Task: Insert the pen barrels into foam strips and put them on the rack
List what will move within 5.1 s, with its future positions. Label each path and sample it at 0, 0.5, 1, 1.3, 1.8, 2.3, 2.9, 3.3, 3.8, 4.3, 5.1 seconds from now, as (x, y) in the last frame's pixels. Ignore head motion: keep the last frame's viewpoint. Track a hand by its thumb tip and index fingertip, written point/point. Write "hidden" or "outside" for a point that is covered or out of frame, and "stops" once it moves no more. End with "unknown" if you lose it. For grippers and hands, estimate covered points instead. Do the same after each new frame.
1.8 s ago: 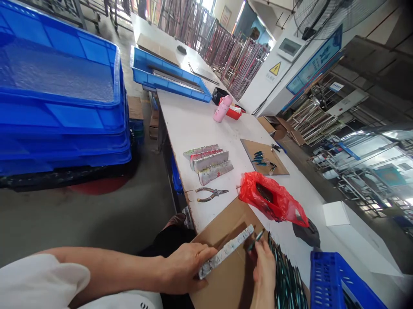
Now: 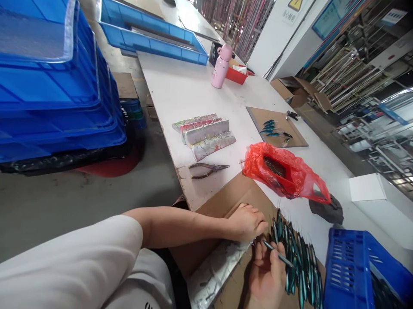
right hand: (275, 250)/(280, 245) (275, 248)/(282, 243) (276, 249)/(280, 240) (274, 248)/(276, 237) (273, 247)/(276, 236) (272, 247)/(277, 237) (273, 251)/(288, 245) (275, 250)/(287, 242) (271, 248)/(284, 241) (271, 245)/(276, 236) (270, 245)/(272, 235)

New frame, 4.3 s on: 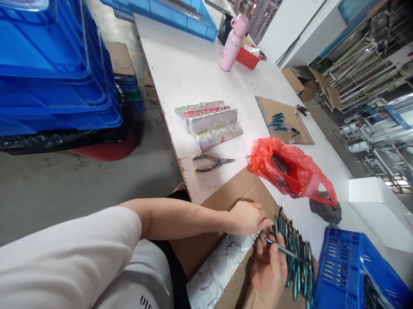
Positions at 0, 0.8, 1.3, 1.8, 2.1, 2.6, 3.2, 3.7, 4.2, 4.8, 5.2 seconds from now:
teal pen barrel: (283, 250) (279, 247) (284, 253) (279, 249) (279, 248) (278, 248) (282, 253) (282, 250) (285, 240) (284, 242) (283, 246)
teal pen barrel: hidden hidden hidden hidden hidden hidden hidden hidden (271, 250) (277, 272) (274, 265)
left hand: (272, 224)/(260, 224) (273, 225)/(260, 225) (273, 226)/(260, 225) (271, 225)/(260, 225) (272, 227)/(260, 224) (272, 226)/(260, 225) (271, 224)/(260, 224) (269, 220)/(260, 222) (268, 211)/(260, 216) (268, 213)/(259, 216) (269, 215)/(260, 218)
right hand: (274, 244)/(278, 235) (272, 243)/(274, 234) (272, 246)/(281, 239) (272, 245)/(273, 237) (273, 245)/(272, 236) (273, 244)/(273, 236) (272, 245)/(278, 239) (270, 242)/(273, 234) (269, 255)/(274, 251) (270, 269)/(275, 263) (268, 259)/(267, 251)

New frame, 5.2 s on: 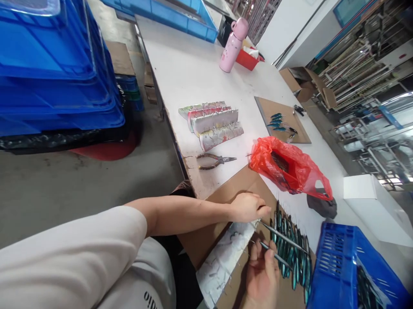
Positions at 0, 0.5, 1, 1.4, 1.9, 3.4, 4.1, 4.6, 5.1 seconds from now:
teal pen barrel: (283, 237) (282, 238) (281, 238) (281, 237) (281, 237) (286, 228) (284, 231) (282, 233) (281, 232)
teal pen barrel: (275, 255) (271, 249) (272, 249) (270, 244) (271, 245) (283, 244) (281, 244) stops
teal pen barrel: hidden hidden hidden hidden hidden (274, 246) (272, 258) stops
right hand: (270, 250)/(268, 243) (269, 246)/(268, 237) (269, 245)/(268, 236) (268, 243)/(265, 234) (268, 243)/(265, 235) (271, 245)/(274, 243) (267, 256)/(269, 251) (266, 251)/(267, 246) (266, 251)/(267, 246)

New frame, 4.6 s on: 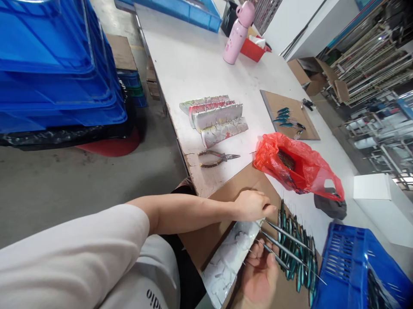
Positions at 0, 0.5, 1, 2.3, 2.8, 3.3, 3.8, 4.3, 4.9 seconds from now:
teal pen barrel: (276, 257) (275, 257) (276, 257) (277, 255) (282, 265) (276, 257) (276, 256) (281, 263) (277, 254)

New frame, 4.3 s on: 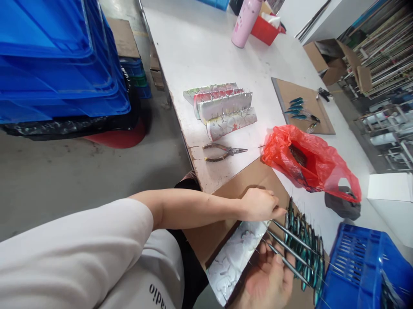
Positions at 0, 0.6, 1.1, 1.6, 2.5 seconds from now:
teal pen barrel: (288, 264) (284, 254) (282, 251) (282, 251) (290, 263)
right hand: (277, 255)/(286, 250) (276, 252)/(275, 246) (276, 250)/(273, 246) (275, 251)/(275, 246) (275, 253)/(283, 248)

